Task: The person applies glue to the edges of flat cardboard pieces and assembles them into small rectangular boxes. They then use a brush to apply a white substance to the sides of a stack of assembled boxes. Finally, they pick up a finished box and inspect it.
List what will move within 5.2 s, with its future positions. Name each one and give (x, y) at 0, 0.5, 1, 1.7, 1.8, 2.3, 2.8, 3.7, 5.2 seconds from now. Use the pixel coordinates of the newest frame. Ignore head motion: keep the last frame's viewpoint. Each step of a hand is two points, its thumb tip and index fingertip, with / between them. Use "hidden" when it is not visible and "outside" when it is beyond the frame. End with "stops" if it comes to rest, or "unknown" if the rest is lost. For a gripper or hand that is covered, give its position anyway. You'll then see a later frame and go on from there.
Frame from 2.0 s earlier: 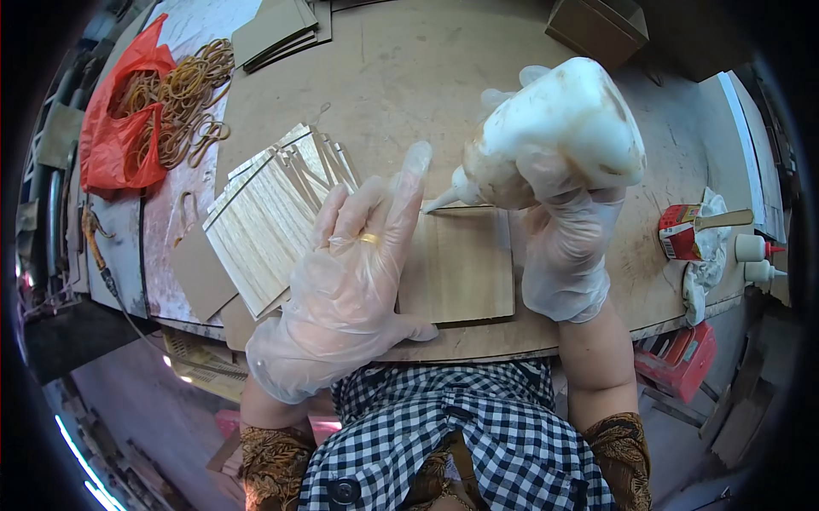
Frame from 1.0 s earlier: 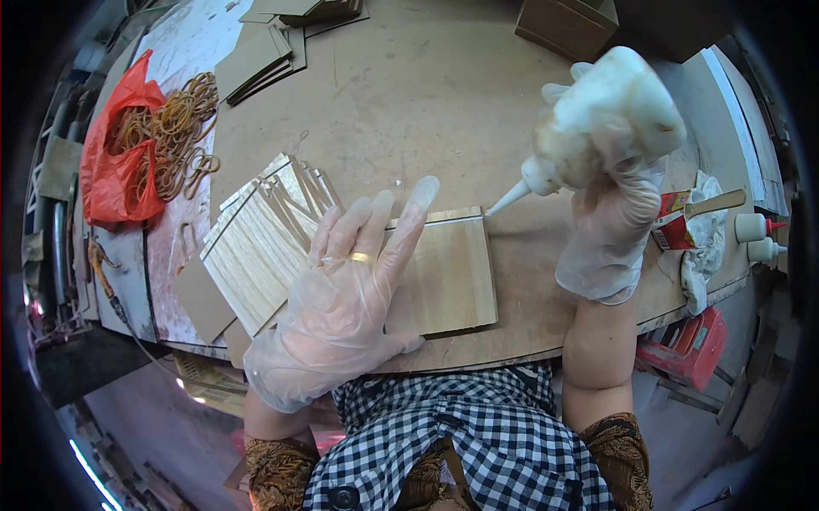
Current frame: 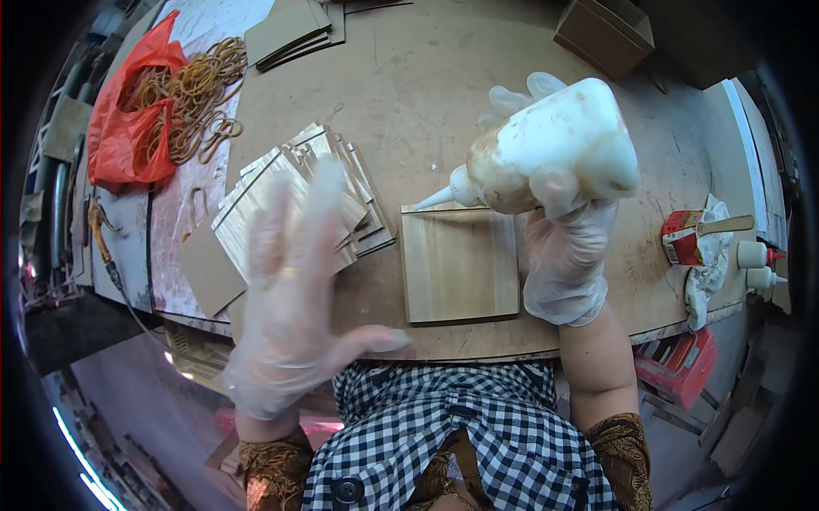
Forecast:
white glue squeeze bottle: (544, 151) (526, 155) (531, 145) (602, 141) (610, 141) (638, 135) (636, 133) (522, 153) (612, 136)
grooved wood-grain panel: (461, 263) (461, 263) (461, 263) (461, 263) (461, 263) (463, 259) (456, 262) (269, 229) (269, 229)
right hand: (550, 176)/(554, 83) (500, 199)/(520, 86) (493, 182)/(519, 87) (582, 155)/(603, 93) (596, 151)/(613, 93) (658, 133)/(634, 91) (663, 127)/(653, 96) (506, 195)/(532, 85) (593, 151)/(609, 87)

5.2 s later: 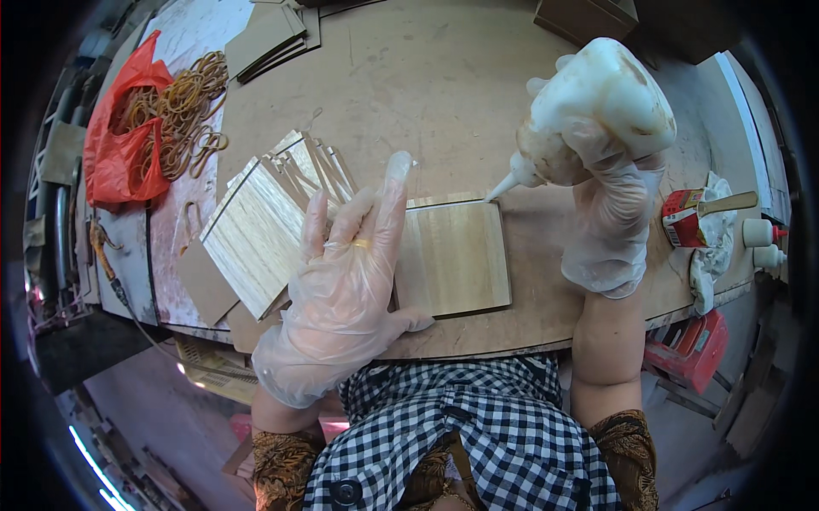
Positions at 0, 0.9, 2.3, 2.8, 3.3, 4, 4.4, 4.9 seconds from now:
white glue squeeze bottle: (594, 115) (623, 103) (489, 149) (511, 136) (567, 125) (613, 112) (632, 117) (617, 114)
grooved wood-grain panel: (452, 255) (454, 256) (243, 243) stops
grooved wood-grain panel: hidden hidden (444, 257) (444, 257) (444, 257) (449, 255) (451, 258) (419, 274)
left hand: (410, 320)/(399, 176) (438, 313)/(484, 186) (417, 331)/(366, 200) (417, 329)/(368, 199) (419, 327)/(367, 200) (426, 316)/(449, 169) (421, 312)/(464, 190) (381, 337)/(338, 202)
right hand: (573, 133)/(587, 64) (672, 107)/(630, 67) (450, 193)/(487, 76) (485, 164)/(504, 74) (547, 141)/(559, 67) (628, 101)/(603, 66) (673, 104)/(641, 82) (657, 96)/(623, 76)

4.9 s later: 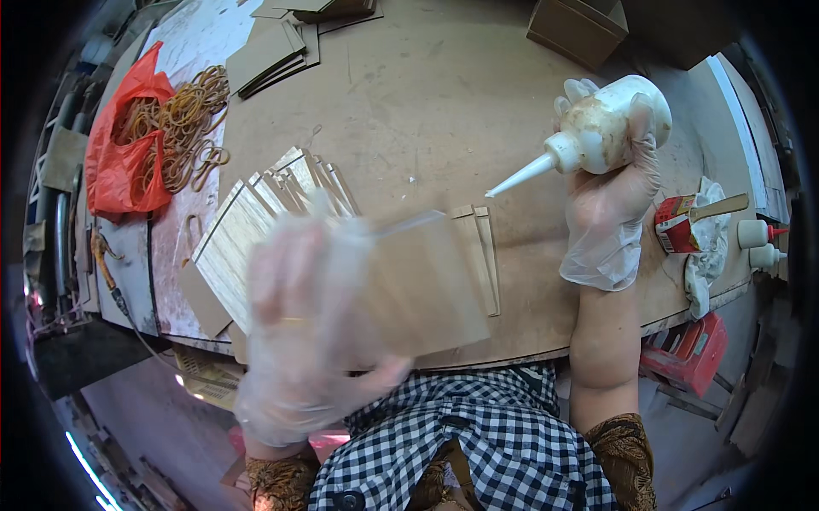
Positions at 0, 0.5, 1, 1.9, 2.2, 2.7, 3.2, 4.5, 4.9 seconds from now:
white glue squeeze bottle: (608, 126) (518, 145) (482, 157) (468, 157) (483, 150) (533, 141) (576, 131) (543, 133) (491, 158)
grooved wood-grain panel: (416, 287) (232, 265) (232, 265) (232, 265) (232, 265) (232, 265) (232, 265) hidden hidden
grooved wood-grain panel: hidden (422, 279) (429, 272) (438, 271) (438, 271) (438, 271) (442, 273) (245, 255) (244, 255)
left hand: (380, 349)/(338, 219) (342, 328)/(258, 266) (426, 333)/(449, 302) (429, 336)/(449, 299) (432, 334)/(448, 300) (432, 333)/(447, 299) (445, 345)/(450, 278) (298, 310)/(204, 203) (452, 341)/(462, 301)
right hand: (646, 106)/(613, 88) (530, 132)/(510, 89) (477, 159)/(481, 93) (460, 177)/(468, 93) (472, 168)/(488, 89) (511, 152)/(535, 84) (558, 139)/(570, 85) (563, 122)/(536, 86) (469, 177)/(493, 92)

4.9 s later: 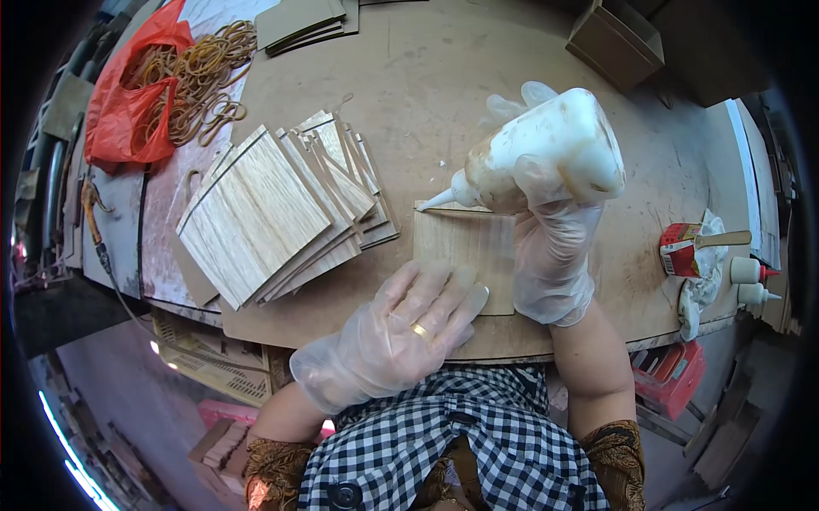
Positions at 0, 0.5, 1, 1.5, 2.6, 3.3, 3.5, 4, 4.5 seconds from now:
white glue squeeze bottle: (540, 153) (533, 148) (565, 147) (608, 140) (614, 141) (652, 143) (669, 155) (688, 157) (680, 167)
grooved wood-grain panel: (466, 257) (466, 257) (466, 257) (466, 257) (466, 257) (466, 257) (466, 257) (466, 258) (377, 286)
left hand: (459, 333)/(477, 293) (459, 331)/(481, 292) (457, 332)/(482, 291) (456, 333)/(481, 291) (442, 342)/(471, 310) (447, 328)/(472, 298) (453, 317)/(473, 257) (451, 324)/(481, 185) (382, 340)/(345, 144)
right hand: (527, 166)/(544, 92) (518, 162)/(536, 91) (545, 164)/(565, 99) (591, 148)/(604, 99) (638, 146)/(631, 112) (680, 152)/(658, 129) (682, 161)/(665, 131) (673, 172)/(667, 129) (661, 163)/(652, 129)

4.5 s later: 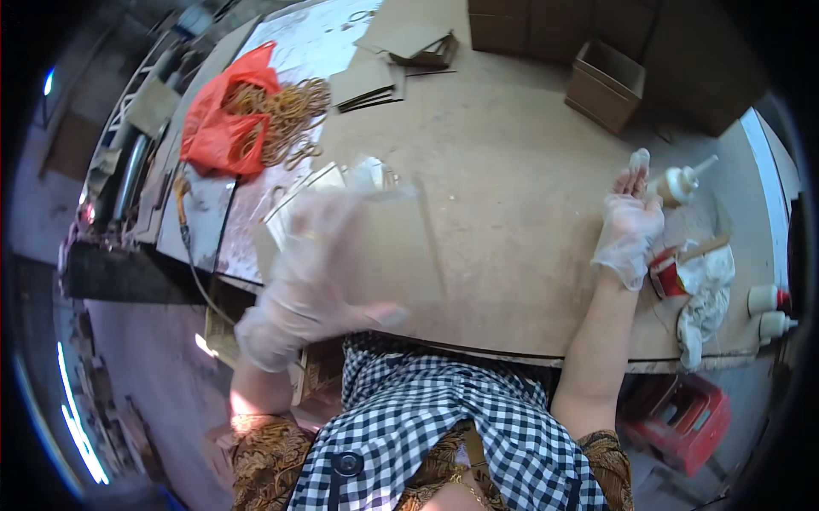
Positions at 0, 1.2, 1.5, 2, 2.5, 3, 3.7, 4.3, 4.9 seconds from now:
stack of grooved wood-grain panels: (314, 211) (279, 213) (290, 216) (326, 217) (323, 221) (326, 221) (311, 235) (371, 208) (422, 183)
grooved wood-grain panel: (381, 253) (321, 231) (330, 240) (359, 260) (357, 265) (355, 267) (364, 296) (420, 294) hidden
left hand: (387, 303)/(364, 173) (310, 204)/(333, 161) (318, 226)/(339, 170) (344, 218)/(366, 201) (337, 233)/(362, 210) (345, 221)/(358, 197) (348, 289)/(339, 209) (390, 322)/(359, 193) (412, 333)/(402, 171)
right hand: (657, 194)/(642, 162) (384, 268)/(380, 258) (386, 266)/(385, 248) (393, 269)/(415, 231) (386, 275)/(414, 233) (384, 271)/(414, 231) (387, 299)/(426, 228) (434, 290)/(525, 166) (447, 304)/(519, 177)

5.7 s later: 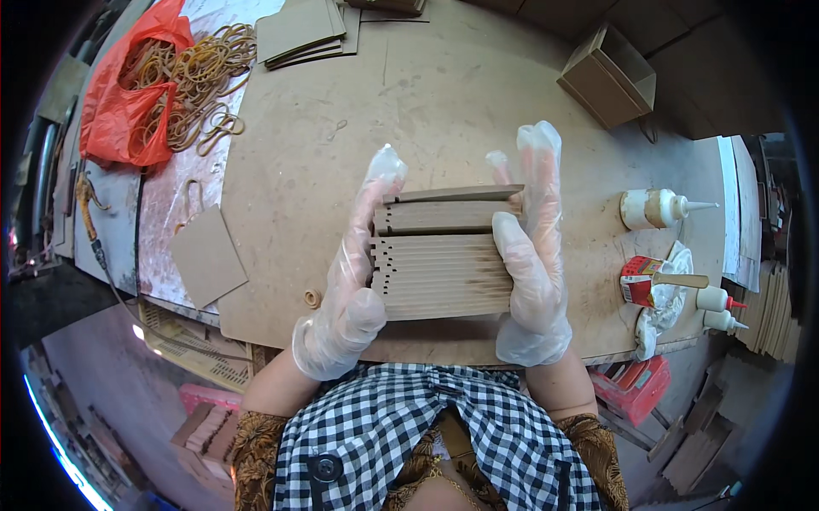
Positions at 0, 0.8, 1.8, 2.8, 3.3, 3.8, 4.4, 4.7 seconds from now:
stack of grooved wood-grain panels: (444, 255) (443, 233) (442, 270) (439, 280) (439, 280) (424, 262) (444, 251) (425, 255)
left hand: (367, 307)/(382, 175) (390, 305)/(366, 168) (432, 323)/(352, 182) (425, 333)/(356, 210) (427, 330)/(360, 213) (433, 346)/(364, 202) (435, 327)/(396, 193) (435, 325)/(390, 196)
right hand: (518, 219)/(541, 135) (602, 289)/(534, 106) (584, 282)/(495, 146) (589, 301)/(506, 152) (600, 286)/(522, 151) (388, 297)/(418, 158) (434, 270)/(511, 82) (373, 237)/(406, 129)

